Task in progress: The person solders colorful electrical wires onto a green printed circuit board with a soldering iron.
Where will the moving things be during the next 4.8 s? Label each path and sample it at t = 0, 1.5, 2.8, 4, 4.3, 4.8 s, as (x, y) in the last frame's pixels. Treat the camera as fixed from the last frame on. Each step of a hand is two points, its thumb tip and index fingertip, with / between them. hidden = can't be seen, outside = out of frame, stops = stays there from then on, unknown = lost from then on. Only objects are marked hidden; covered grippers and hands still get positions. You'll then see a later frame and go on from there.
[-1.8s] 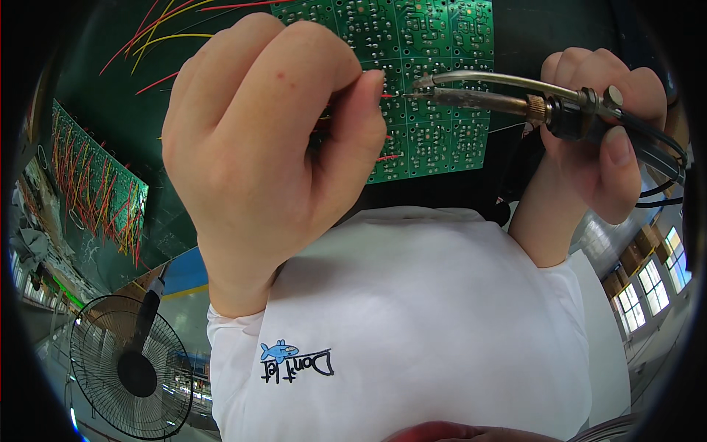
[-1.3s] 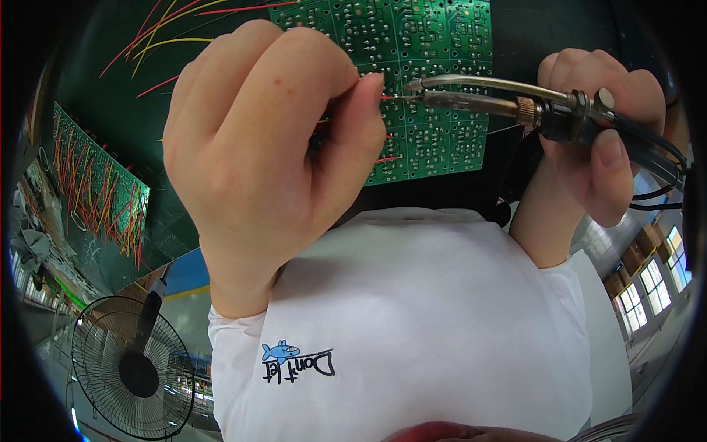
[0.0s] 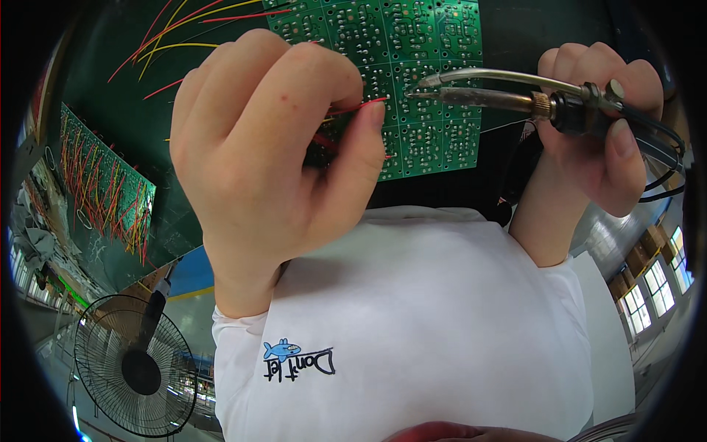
soldering iron with solder feed tube: (567, 112) (570, 106) (591, 89) (573, 63) (574, 65) (587, 66)
small bunch of red wires: (365, 105) (360, 106) (418, 46) (406, 25) (405, 15) (404, 20)
left hand: (353, 96)/(332, 103) (345, 100)/(333, 102) (402, 25)/(369, 30) (372, 18)/(350, 22) (391, 8)/(371, 15) (390, 19)/(369, 22)
right hand: (615, 153)/(608, 100) (623, 149)/(615, 106) (633, 111)/(621, 86) (620, 97)/(610, 53) (622, 95)/(612, 57) (628, 93)/(616, 57)

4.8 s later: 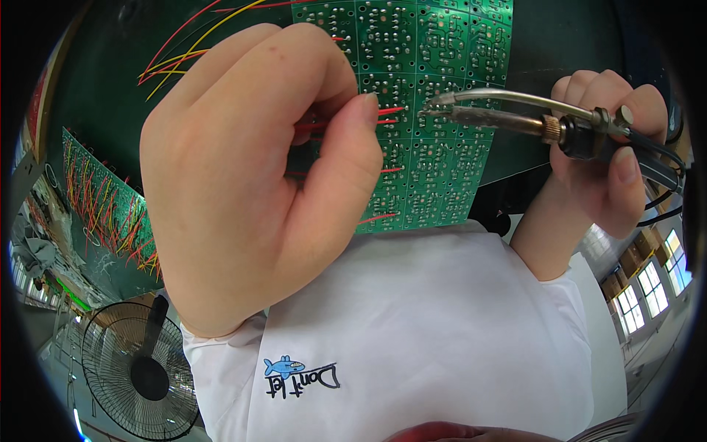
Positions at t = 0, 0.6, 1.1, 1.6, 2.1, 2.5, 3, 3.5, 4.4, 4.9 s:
soldering iron with solder feed tube: (577, 135) (588, 124) (607, 110) (589, 84) (587, 81) (578, 76) (576, 74) (595, 67) (590, 76) (582, 74)
small bunch of red wires: (384, 112) (388, 108) (56, 85) (398, 41) (383, 40) (375, 34) (382, 34) (378, 30) (401, 33) (390, 37)
left hand: (371, 107)/(348, 118) (368, 101)/(340, 108) (111, 43)/(129, 37) (372, 30)/(349, 48) (340, 36)/(311, 52) (340, 31)/(309, 48) (348, 30)/(314, 48) (361, 28)/(324, 43) (375, 28)/(347, 42) (361, 26)/(336, 43)
right hand: (615, 169)/(612, 127) (634, 159)/(624, 120) (645, 146)/(638, 116) (632, 109)/(624, 85) (641, 119)/(628, 82) (636, 113)/(616, 61) (634, 118)/(616, 62) (652, 105)/(631, 62) (637, 108)/(623, 72) (632, 104)/(617, 67)

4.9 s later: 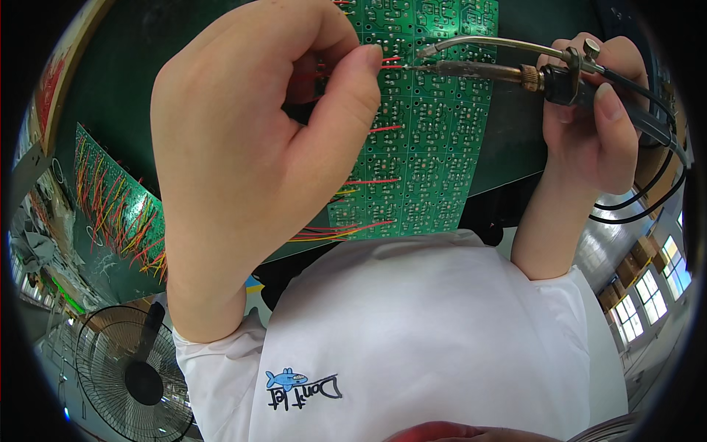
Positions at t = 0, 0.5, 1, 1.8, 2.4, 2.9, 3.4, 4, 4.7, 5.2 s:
soldering iron with solder feed tube: (557, 84) (570, 81) (561, 71) (570, 45) (562, 42) (579, 32) (546, 34) (554, 0) outside outside
green circuit board with a few wires: (410, 120) (410, 120) (410, 120) (440, 110) (424, 153) stops
small bunch of red wires: (388, 60) (388, 59) (388, 54) (416, 16) (406, 19) (423, 3) hidden hidden hidden hidden
left hand: (365, 50)/(344, 64) (364, 52)/(344, 65) (426, 46)/(398, 56) outside (407, 4)/outside outside (395, 19)/(386, 10) outside outside outside
right hand: (604, 106)/(589, 74) (619, 106)/(602, 77) (611, 90)/(591, 62) (610, 56)/(593, 38) (613, 59)/(588, 32) (611, 43)/(590, 19) (561, 24)/(563, 23) outside outside outside

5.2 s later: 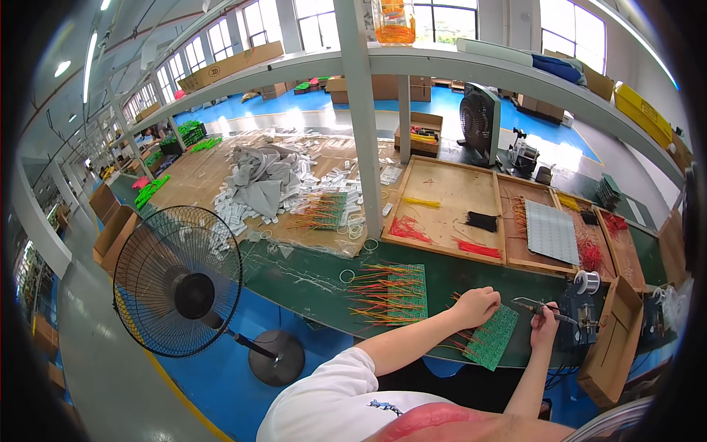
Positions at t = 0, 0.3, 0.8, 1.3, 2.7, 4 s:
green circuit board with many wires: (404, 294) (404, 294) (404, 294) (404, 294) (391, 294) (355, 284)
left hand: (494, 308)/(493, 305) (492, 309)/(493, 305) (482, 306)/(487, 304) (481, 308)/(487, 294) (410, 317)/(412, 299) (363, 294)/(354, 271)

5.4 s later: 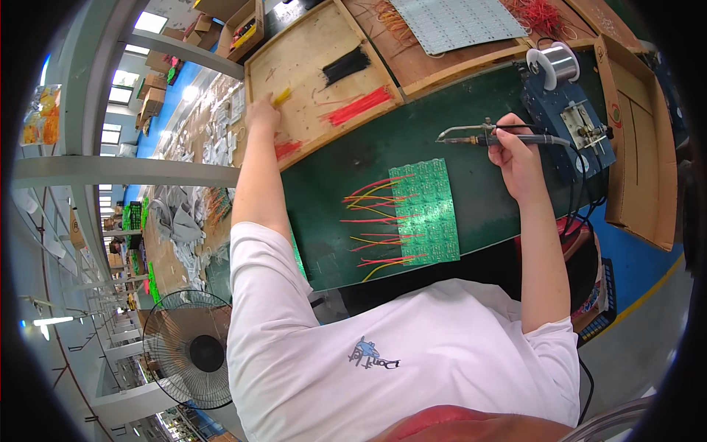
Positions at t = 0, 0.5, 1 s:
small bunch of yellow wires: (278, 99) (280, 100) (247, 80)
left hand: (276, 104)/(275, 95) (267, 109)/(269, 105) (245, 93)/(245, 91)

